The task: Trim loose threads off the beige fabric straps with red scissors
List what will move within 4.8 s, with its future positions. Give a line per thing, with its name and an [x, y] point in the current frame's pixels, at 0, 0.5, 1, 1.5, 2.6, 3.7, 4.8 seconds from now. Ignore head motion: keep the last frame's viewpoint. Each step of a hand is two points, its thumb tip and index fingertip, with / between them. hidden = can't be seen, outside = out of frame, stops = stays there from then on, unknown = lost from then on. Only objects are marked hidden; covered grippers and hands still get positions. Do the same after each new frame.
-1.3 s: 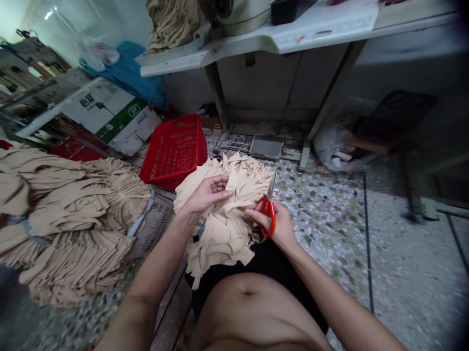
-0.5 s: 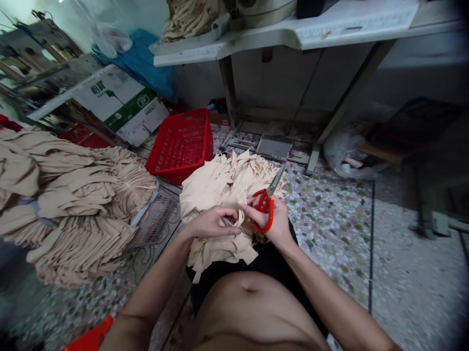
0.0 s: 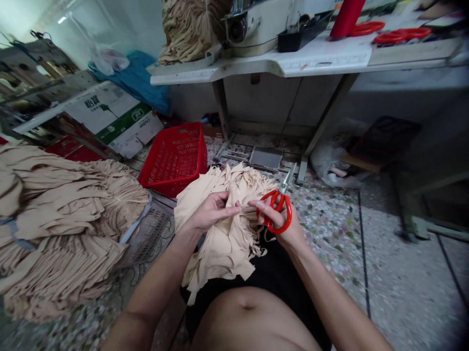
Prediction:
red-handled scissors: [279, 202] [275, 212] [279, 228] [270, 253] [271, 256] [275, 267] [283, 239]
bundle of beige fabric straps: [224, 219] [228, 218] [230, 217] [230, 218] [232, 217] [235, 217] [228, 220]
left hand: [242, 211]/[239, 207] [261, 225]/[246, 214] [253, 223]/[250, 219] [254, 217]/[254, 218] [259, 238]/[259, 239] [268, 246]/[263, 252] [241, 199]/[236, 195]
right hand: [257, 204]/[264, 210] [254, 213]/[266, 211] [259, 229]/[269, 233] [259, 253]/[262, 257] [258, 259]/[269, 263] [261, 269]/[277, 275] [265, 237]/[273, 244]

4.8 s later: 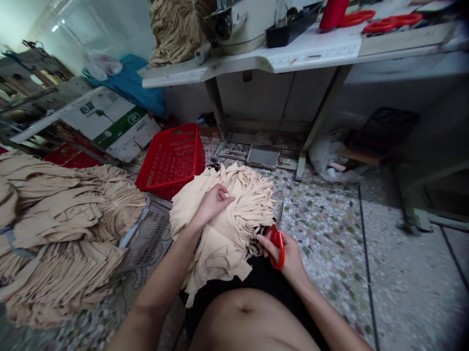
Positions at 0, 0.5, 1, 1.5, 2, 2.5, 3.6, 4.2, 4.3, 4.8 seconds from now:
red-handled scissors: [276, 238] [275, 235] [277, 213] [278, 229] [264, 247] [265, 248] [274, 260] [274, 243] stops
left hand: [234, 199]/[229, 195] [234, 199]/[228, 196] [253, 224]/[247, 220] [251, 216]/[248, 217] [251, 216]/[248, 218] [251, 220]/[249, 221] [250, 255]/[248, 258] [222, 209]/[222, 206] [225, 198]/[225, 195] [231, 200]/[225, 196]
right hand: [258, 237]/[267, 243] [257, 234]/[267, 238] [255, 215]/[266, 213] [261, 229]/[268, 234] [250, 246]/[256, 247] [253, 250]/[266, 256] [258, 260]/[270, 266] [262, 235]/[265, 254] [260, 236]/[264, 255] [259, 235]/[265, 250]

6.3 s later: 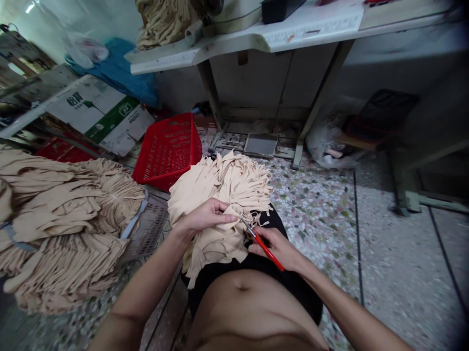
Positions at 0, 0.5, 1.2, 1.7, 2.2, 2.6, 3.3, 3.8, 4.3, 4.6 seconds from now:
red-handled scissors: [259, 241] [261, 244] [263, 247] [256, 249] [275, 229] [267, 225] [267, 223] [268, 229] [259, 233] [261, 235]
right hand: [247, 250]/[261, 248] [250, 253]/[265, 252] [249, 254]/[267, 255] [243, 258]/[260, 255] [257, 234]/[269, 239] [248, 227]/[261, 232] [250, 229]/[263, 231] [254, 230]/[260, 234] [246, 237]/[254, 238] [248, 238]/[261, 245]

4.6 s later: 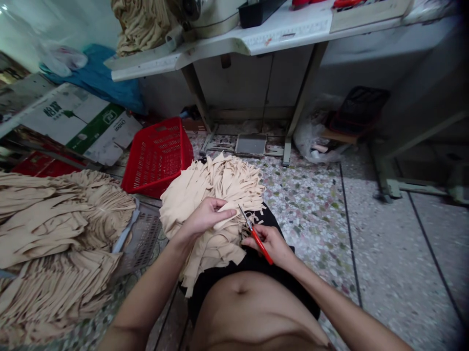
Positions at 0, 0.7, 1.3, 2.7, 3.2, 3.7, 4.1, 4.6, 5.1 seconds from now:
red-handled scissors: [255, 235] [257, 239] [265, 219] [245, 212] [259, 204] [257, 235] stops
left hand: [238, 213]/[235, 217] [247, 227]/[243, 232] [219, 249]/[222, 246] [230, 228]/[227, 224] [232, 217]/[229, 215] [229, 204]/[228, 204] [235, 214]/[235, 210] [236, 215]/[235, 217] [241, 224]/[241, 223]
right hand: [243, 239]/[257, 245] [244, 245]/[261, 248] [247, 225]/[259, 225] [231, 220]/[245, 220] [235, 210]/[248, 209] [244, 239]/[251, 243] [241, 241]/[250, 244] [246, 247]/[254, 249] [250, 239]/[255, 247]

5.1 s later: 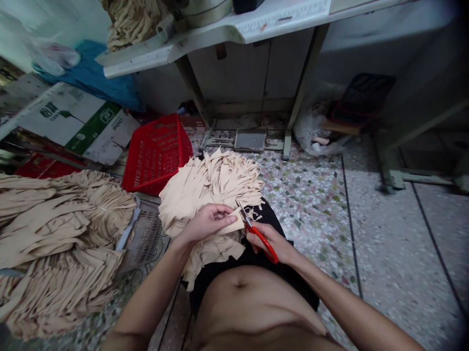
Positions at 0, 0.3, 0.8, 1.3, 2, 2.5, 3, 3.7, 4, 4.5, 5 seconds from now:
red-handled scissors: [256, 233] [256, 236] [258, 240] [262, 215] [256, 223] [251, 224] [243, 223] [245, 219] [245, 221] [248, 226] [242, 229]
bundle of beige fabric straps: [210, 206] [211, 206] [210, 206] [209, 208] [211, 209] [210, 210] [208, 210] [206, 206] [206, 207] [199, 204] [201, 206]
left hand: [238, 220]/[238, 219] [238, 217]/[237, 216] [235, 224]/[236, 225] [208, 221]/[212, 220] [208, 194]/[209, 191] [178, 204]/[180, 203] [180, 188]/[174, 176] [192, 159]/[194, 158] [207, 186]/[207, 183] [203, 188]/[203, 183] [217, 203]/[215, 206]
right hand: [247, 235]/[253, 242] [244, 240]/[252, 244] [244, 247]/[261, 248] [244, 220]/[256, 224] [239, 227]/[253, 232] [234, 232]/[247, 233] [228, 231]/[241, 233] [230, 225]/[244, 230] [231, 226]/[244, 231] [235, 231]/[246, 236] [229, 232]/[236, 234]

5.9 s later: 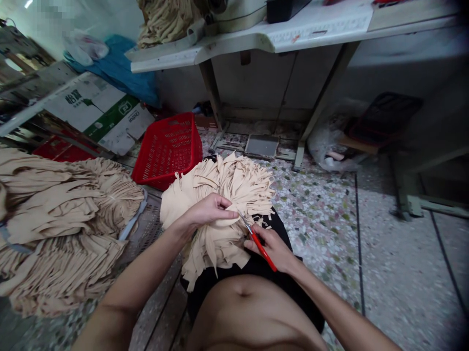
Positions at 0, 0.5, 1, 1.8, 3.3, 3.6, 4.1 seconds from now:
red-handled scissors: [256, 241] [259, 243] [266, 258] [264, 234] [266, 232] [259, 251] [262, 251]
left hand: [241, 217]/[236, 221] [245, 224]/[239, 228] [235, 254]/[237, 253] [220, 203]/[216, 204] [237, 219]/[237, 218] [239, 222]/[238, 220] [243, 226]/[237, 230]
right hand: [243, 244]/[255, 246] [246, 246]/[259, 248] [250, 262]/[269, 261] [248, 239]/[260, 241] [251, 237]/[261, 242] [250, 255]/[256, 260] [248, 254]/[265, 259]

